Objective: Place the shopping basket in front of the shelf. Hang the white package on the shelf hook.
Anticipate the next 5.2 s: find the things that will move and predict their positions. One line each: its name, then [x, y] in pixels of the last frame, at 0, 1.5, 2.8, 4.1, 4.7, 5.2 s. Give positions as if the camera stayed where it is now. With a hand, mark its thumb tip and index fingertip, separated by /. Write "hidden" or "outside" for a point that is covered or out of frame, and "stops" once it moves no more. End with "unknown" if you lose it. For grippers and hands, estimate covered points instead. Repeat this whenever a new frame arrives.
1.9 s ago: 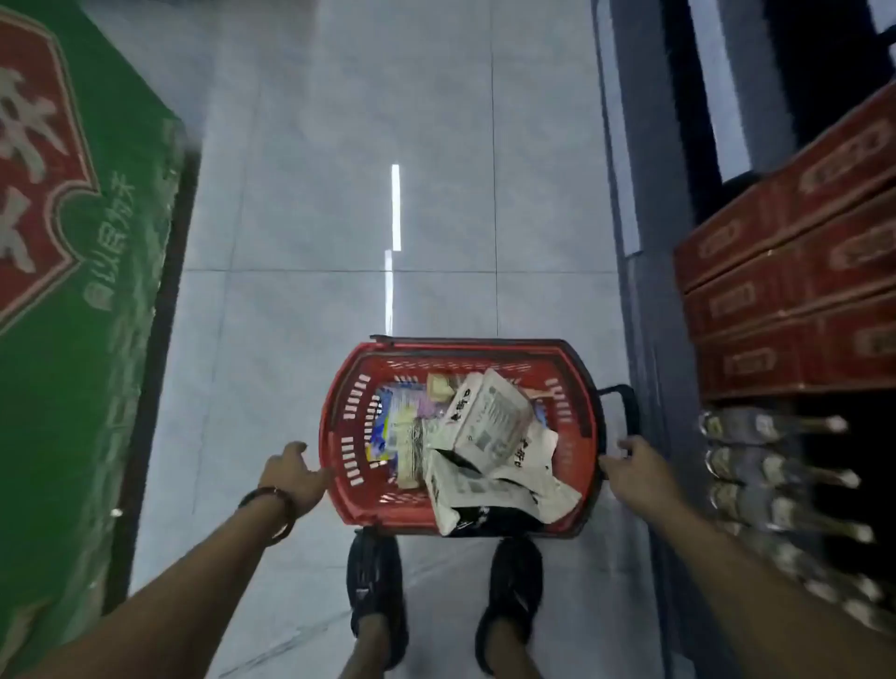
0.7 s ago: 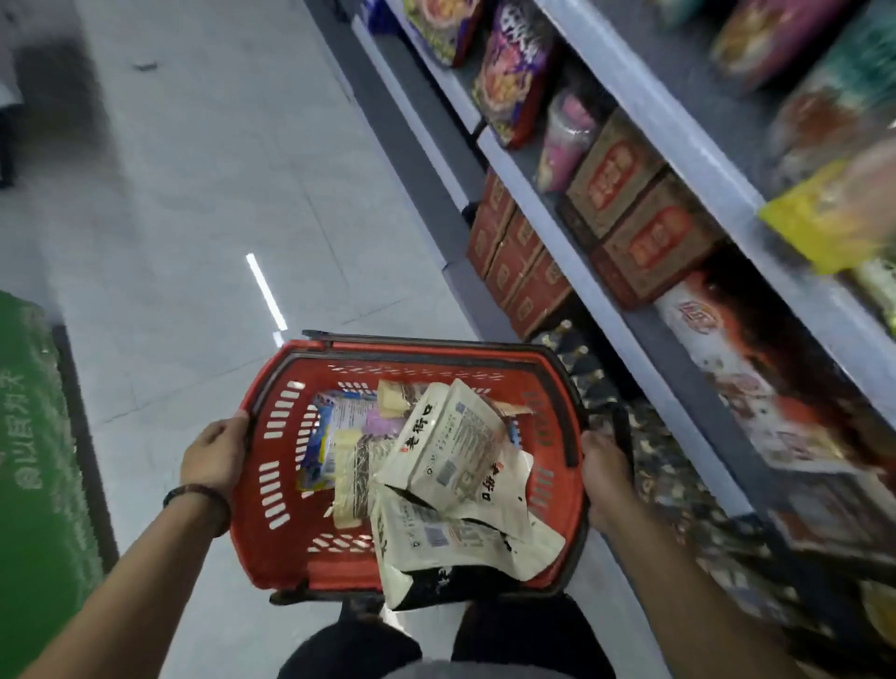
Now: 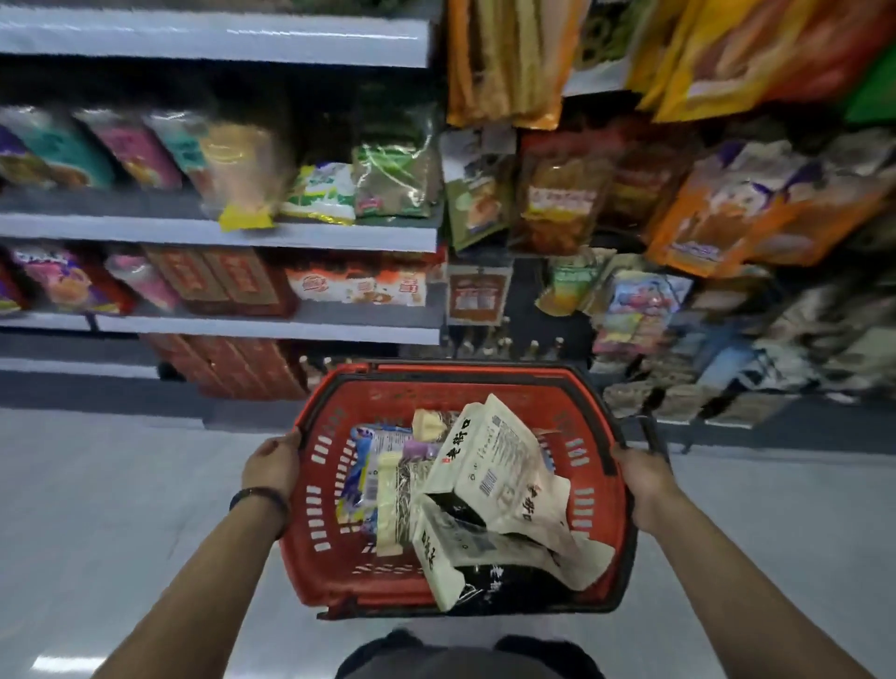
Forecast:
red shopping basket: [459, 487] outside outside outside outside outside
white sunflower seed package: [490, 465] [490, 465] [490, 465] [490, 465] [490, 465] outside
left hand: [297, 424]/[305, 448] outside outside outside outside outside
right hand: [606, 454]/[595, 461] outside outside outside outside outside

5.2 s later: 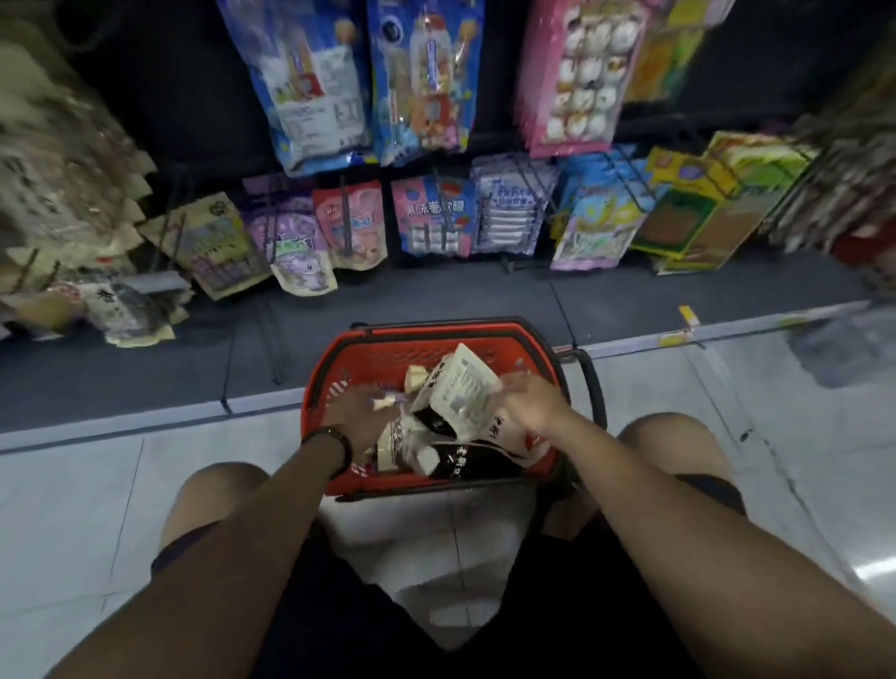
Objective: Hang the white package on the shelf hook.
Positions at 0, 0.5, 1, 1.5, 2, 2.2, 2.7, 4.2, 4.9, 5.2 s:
white sunflower seed package: [462, 395] [467, 391] [468, 387] [457, 323] [398, 218] [357, 167] outside outside outside outside
left hand: [398, 409]/[386, 402] [461, 386]/[427, 377] [466, 375]/[450, 380] [442, 347]/[435, 349] [337, 167]/[333, 165] [278, 90]/[284, 83] outside outside outside outside
right hand: [492, 408]/[493, 408] [491, 406]/[485, 406] [479, 392]/[489, 401] [481, 319]/[476, 328] [447, 136]/[424, 180] [404, 62]/[380, 91] outside outside outside outside

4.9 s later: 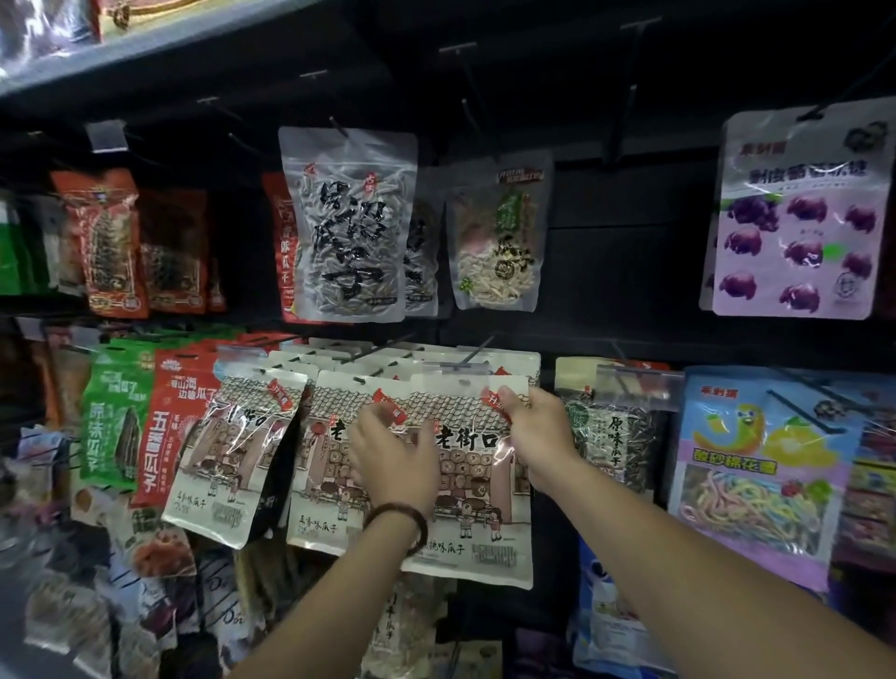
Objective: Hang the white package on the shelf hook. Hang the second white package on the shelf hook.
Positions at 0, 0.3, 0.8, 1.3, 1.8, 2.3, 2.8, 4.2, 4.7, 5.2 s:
white sunflower seed package: [469, 476] [476, 459] [477, 456] stops
left hand: [431, 416]/[400, 408] [515, 508]/[474, 434] [510, 530]/[484, 469] outside outside outside outside outside outside outside
right hand: [501, 382]/[499, 400] [513, 376]/[523, 389] [518, 411]/[537, 404] outside outside outside outside outside outside outside

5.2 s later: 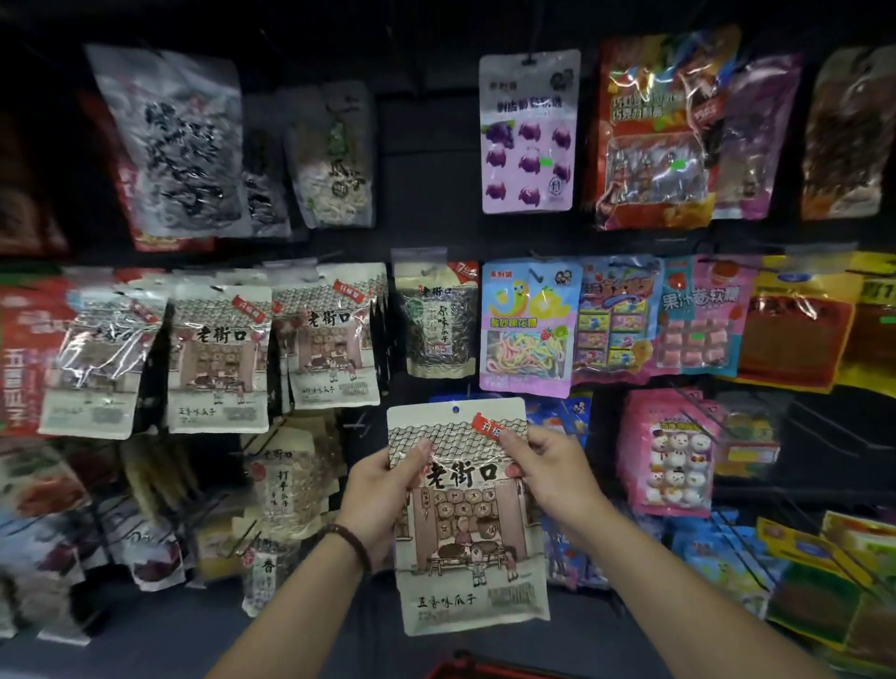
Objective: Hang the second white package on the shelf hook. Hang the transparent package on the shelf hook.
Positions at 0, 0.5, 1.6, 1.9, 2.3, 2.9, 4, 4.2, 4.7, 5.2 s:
white sunflower seed package: [466, 515] [371, 450] [327, 368] [328, 363] [328, 358] [315, 358] stops
transparent sunflower seed package: outside outside outside outside outside outside outside outside outside [576, 637]
left hand: [435, 445]/[428, 470] [320, 349]/[309, 353] [270, 298]/[245, 298] [348, 359]/[315, 328] [346, 380]/[319, 338] [465, 650]/[466, 632] outside outside outside outside/[506, 655]
right hand: [502, 434]/[501, 460] [389, 350]/[383, 361] [342, 285]/[349, 300] [343, 284]/[348, 303] [348, 307]/[362, 305] [471, 595]/[477, 590] outside outside outside [586, 656]/[600, 643]

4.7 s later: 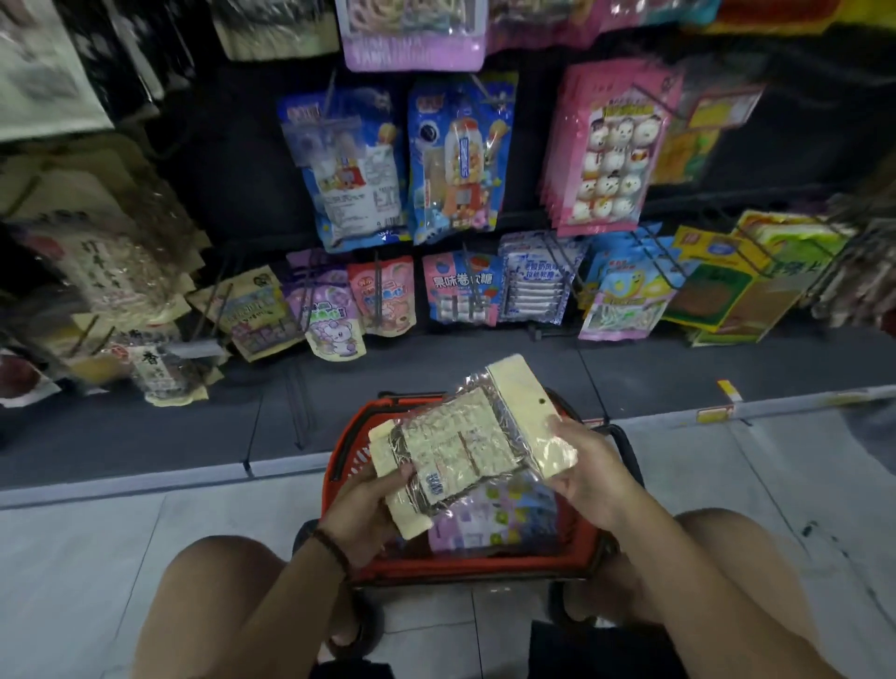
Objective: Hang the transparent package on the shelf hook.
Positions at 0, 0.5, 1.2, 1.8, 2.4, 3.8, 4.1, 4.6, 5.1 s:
transparent sunflower seed package: [469, 445] [486, 356] [386, 304] [322, 197] outside outside outside outside outside
left hand: [418, 475]/[419, 463] [449, 412]/[408, 386] [388, 286]/[376, 328] [242, 63]/[266, 104] outside outside outside [295, 34]/outside [330, 114]/[298, 25]
right hand: [540, 422]/[531, 418] [493, 369]/[513, 357] [444, 312]/[440, 287] [372, 86]/[363, 91] outside outside outside outside [340, 2]/[358, 5]

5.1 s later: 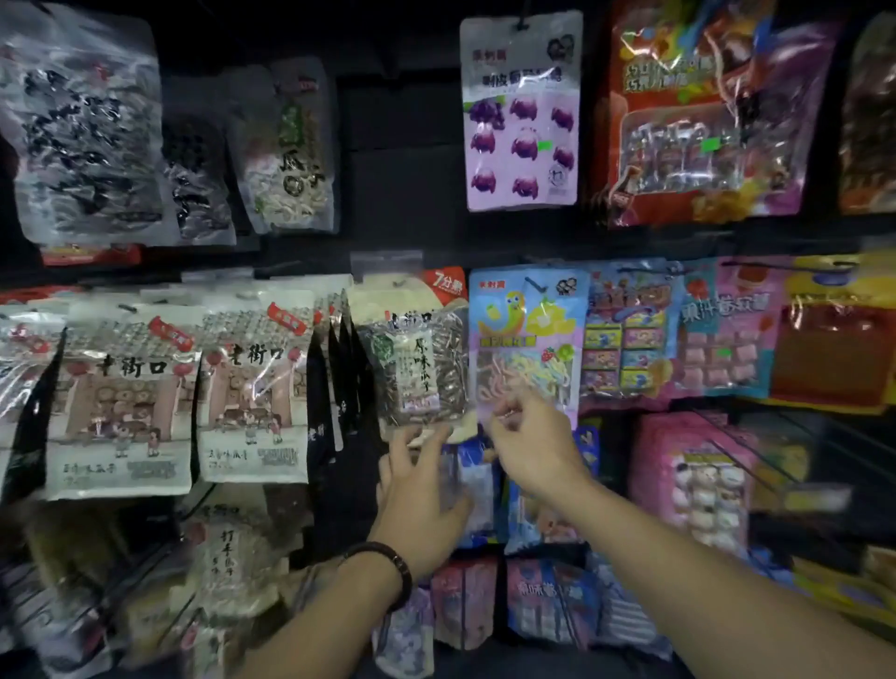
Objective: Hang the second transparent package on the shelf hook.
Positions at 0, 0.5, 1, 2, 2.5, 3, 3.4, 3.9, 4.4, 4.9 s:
transparent sunflower seed package: outside outside outside outside outside outside outside [472, 580] [407, 412] [396, 379]
left hand: [468, 488]/[455, 427] outside outside outside outside outside outside [431, 490]/[444, 525] [354, 328]/[365, 348] [342, 301]/[356, 329]
right hand: [486, 416]/[499, 420] outside outside outside outside outside [603, 642]/[597, 676] [518, 486]/[509, 506] [443, 321]/[460, 357] [434, 295]/[446, 330]

